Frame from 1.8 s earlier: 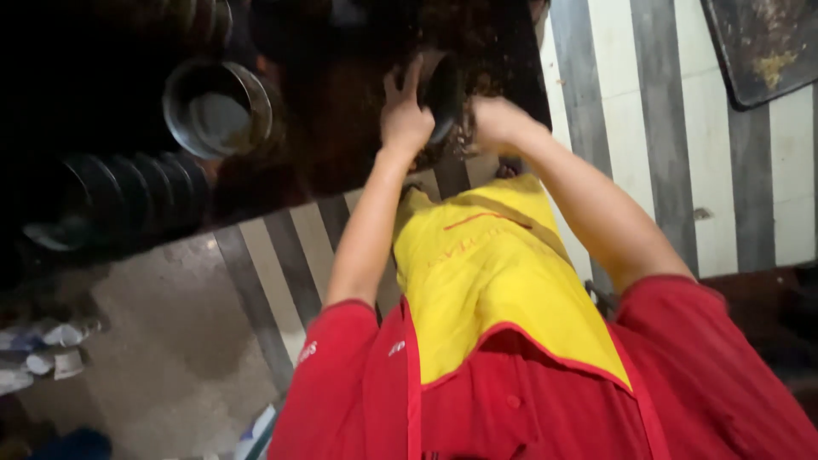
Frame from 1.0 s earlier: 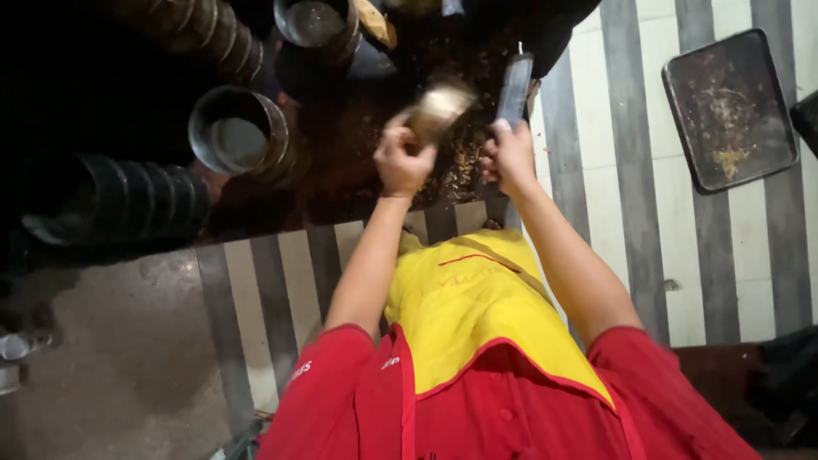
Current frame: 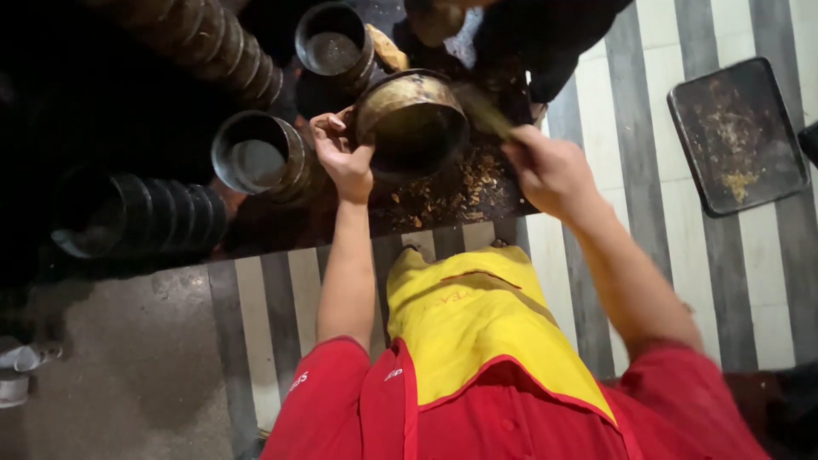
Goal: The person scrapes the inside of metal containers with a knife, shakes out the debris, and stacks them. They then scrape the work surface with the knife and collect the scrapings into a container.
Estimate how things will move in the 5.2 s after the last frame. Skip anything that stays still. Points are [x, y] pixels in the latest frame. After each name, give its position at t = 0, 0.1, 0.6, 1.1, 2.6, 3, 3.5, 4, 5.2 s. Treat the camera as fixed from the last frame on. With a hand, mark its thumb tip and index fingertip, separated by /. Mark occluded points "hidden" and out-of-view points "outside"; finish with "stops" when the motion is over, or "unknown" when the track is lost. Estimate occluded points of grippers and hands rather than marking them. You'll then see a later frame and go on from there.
round metal pan: [412, 125] [420, 129] [415, 133] [210, 140] [182, 154] [195, 149] [204, 145] [183, 140] [168, 115]
long knife: [488, 118] [476, 112] [499, 129] [533, 176] [300, 102] [302, 106] [305, 105] hidden [275, 90]
stack of round metal pans: [268, 157] [268, 157] [268, 157] [268, 157] [245, 168] [250, 163] [255, 157] [240, 153] [207, 131]
left hand: [368, 139]/[339, 126] [378, 144]/[348, 127] [425, 162]/[398, 140] [182, 145]/[182, 146] [189, 175]/[203, 151] [197, 182]/[225, 160] [219, 184]/[238, 162] [216, 183]/[234, 162] [216, 176]/[235, 160]
right hand: [512, 143]/[513, 145] [509, 133]/[521, 131] [500, 136]/[497, 146] [527, 188]/[526, 202] [293, 122]/[287, 119] [291, 128]/[298, 125] [296, 131]/[305, 130] [289, 125]/[294, 120] [265, 121]/[262, 122]

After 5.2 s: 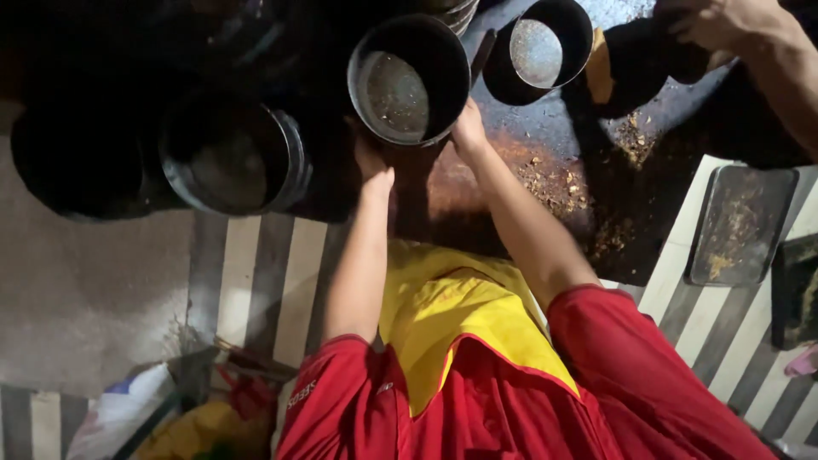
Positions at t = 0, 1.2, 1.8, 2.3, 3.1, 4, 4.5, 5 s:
round metal pan: [409, 80] [369, 156] [374, 154] [374, 154] [374, 154] [374, 154] hidden hidden
long knife: [481, 61] [441, 121] hidden hidden hidden [628, 258] [610, 269] [595, 278]
stack of round metal pans: [412, 97] [377, 166] [380, 157] [380, 157] [380, 157] [380, 157] hidden hidden
left hand: [350, 122]/[372, 106] [329, 186]/[344, 168] [314, 231]/[326, 218] [305, 254]/[325, 248] [326, 206]/[339, 186] [343, 258]/[353, 253] [406, 318]/[404, 316] [392, 389]/[393, 391]
right hand: [451, 92]/[440, 87] [416, 154]/[414, 141] outside outside outside [604, 291]/[623, 264] [575, 322]/[581, 306] [594, 284]/[587, 286]

